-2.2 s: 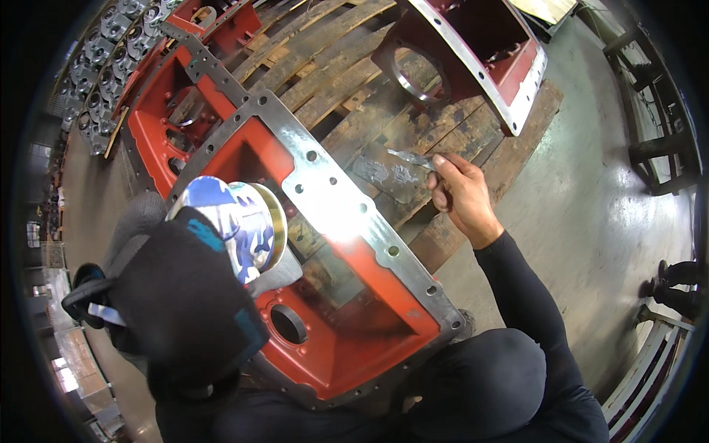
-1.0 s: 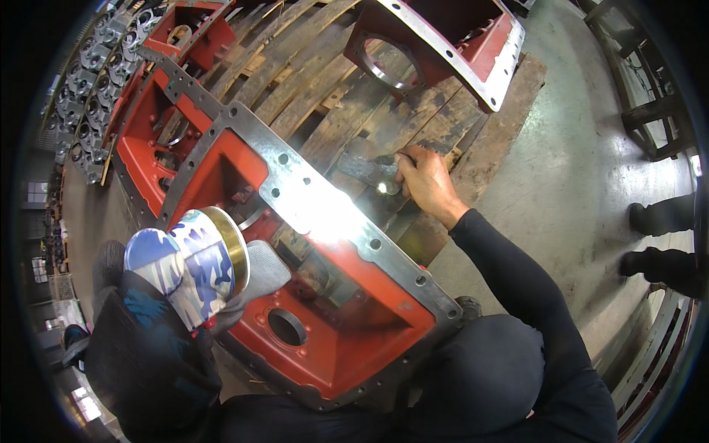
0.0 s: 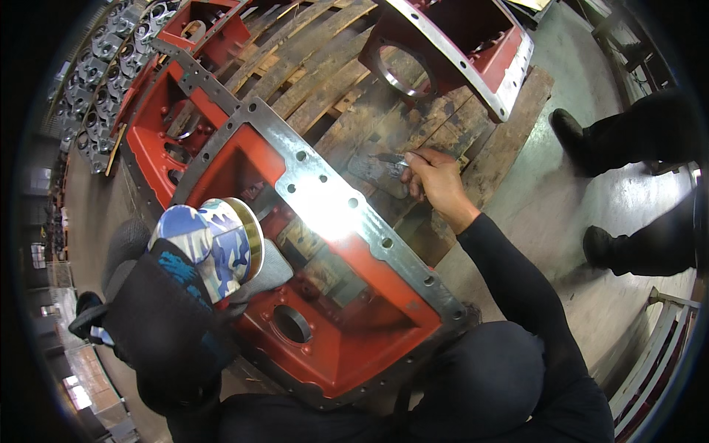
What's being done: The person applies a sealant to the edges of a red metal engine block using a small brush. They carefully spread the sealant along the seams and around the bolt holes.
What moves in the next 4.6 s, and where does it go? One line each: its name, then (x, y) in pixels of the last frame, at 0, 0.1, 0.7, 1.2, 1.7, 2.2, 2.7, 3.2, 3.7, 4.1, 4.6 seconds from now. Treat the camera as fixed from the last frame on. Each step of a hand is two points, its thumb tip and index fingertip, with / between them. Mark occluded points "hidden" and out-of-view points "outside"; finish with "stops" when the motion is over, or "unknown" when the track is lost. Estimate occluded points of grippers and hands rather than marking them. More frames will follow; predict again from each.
blue camouflage headlamp with black strap: (208, 253) (206, 253) (184, 324) (214, 370) (299, 374) (325, 343) (325, 342) (301, 354) (313, 353) stops
small sealant-smeared metal applicator: (395, 159) (404, 158) (423, 160) (386, 192) (385, 186) (370, 194) (360, 204) (339, 211) (351, 212) stops
left hand: (174, 290)/(147, 232) (176, 287)/(147, 228) (220, 374)/(153, 341) (252, 420)/(208, 386) (312, 414)/(323, 430) (339, 404)/(346, 413) (323, 399)/(336, 406) (300, 392)/(306, 400) (300, 392)/(314, 390) (303, 387)/(314, 395) (305, 385)/(316, 401)
right hand: (409, 155)/(401, 162) (418, 155)/(409, 163) (465, 155)/(442, 143) (436, 183)/(408, 176) (432, 194)/(412, 172) (410, 199)/(374, 170) (402, 214)/(363, 184) (382, 224)/(366, 194) (394, 228)/(382, 195) stops

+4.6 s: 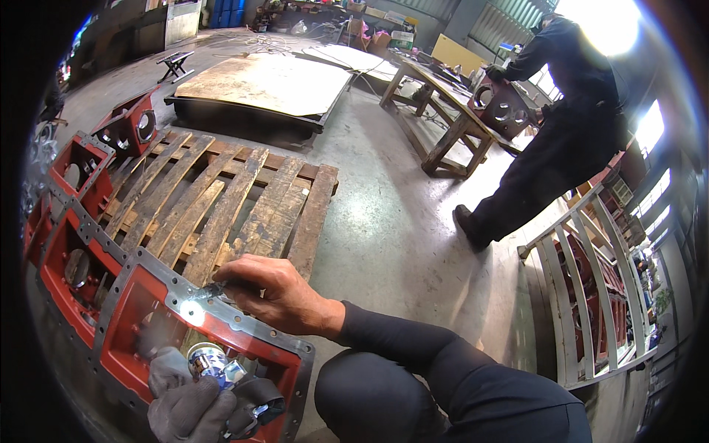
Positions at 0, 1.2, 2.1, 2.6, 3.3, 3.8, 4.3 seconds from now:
blue camouflage headlamp with black strap: (214, 368) (217, 365) (221, 366) (219, 365) (219, 365) (233, 355) (210, 356)
small sealant-smeared metal applicator: (208, 292) (208, 293) (211, 294) (209, 295) (210, 297) (228, 280) (217, 277)
left hand: (223, 405)/(227, 395) (226, 403)/(229, 393) (227, 404)/(233, 392) (222, 405)/(231, 394) (228, 399)/(232, 392) (252, 402)/(254, 383) (235, 404)/(236, 384)
right hand: (232, 294)/(219, 277) (234, 293)/(222, 277) (233, 296)/(219, 278) (231, 297)/(218, 279) (234, 297)/(224, 281) (254, 282)/(240, 256) (236, 278)/(225, 262)

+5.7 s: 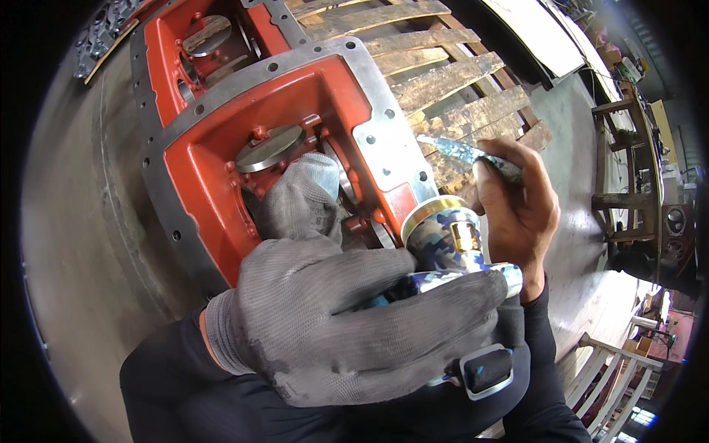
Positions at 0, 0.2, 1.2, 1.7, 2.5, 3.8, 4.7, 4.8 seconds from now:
blue camouflage headlamp with black strap: (449, 249) (442, 256) (434, 263) (432, 264) (433, 277) (428, 279) (435, 293) (437, 291)
small sealant-smeared metal applicator: (465, 153) (465, 158) (441, 183) hidden hidden hidden (415, 178) (412, 178)
left hand: (393, 345)/(432, 335) (386, 333)/(446, 332) (394, 344)/(445, 330) (402, 341)/(449, 333) (389, 353)/(441, 341) (394, 359)/(438, 347) (395, 384)/(445, 367) (391, 381)/(442, 366)
right hand: (482, 171)/(490, 145) (482, 178)/(490, 150) (454, 189)/(446, 167) (428, 210)/(416, 165) (420, 222)/(414, 170) (422, 211)/(401, 173) (456, 200)/(430, 179) (453, 200)/(424, 176)

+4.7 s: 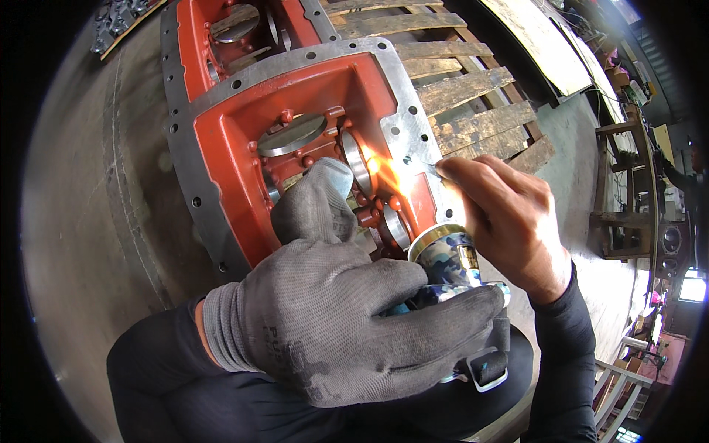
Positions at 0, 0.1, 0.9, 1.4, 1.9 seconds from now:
small sealant-smeared metal applicator: (433, 168) (431, 168) (444, 162) (424, 163) (411, 159)
left hand: (408, 356)/(458, 336) (404, 353)/(455, 335) (424, 344)/(470, 337) (427, 352)/(469, 341) (416, 359)/(461, 342)
right hand: (468, 191)/(447, 169) (464, 192)/(442, 166) (472, 183)/(458, 163) (451, 180)/(434, 159) (447, 177)/(428, 162)

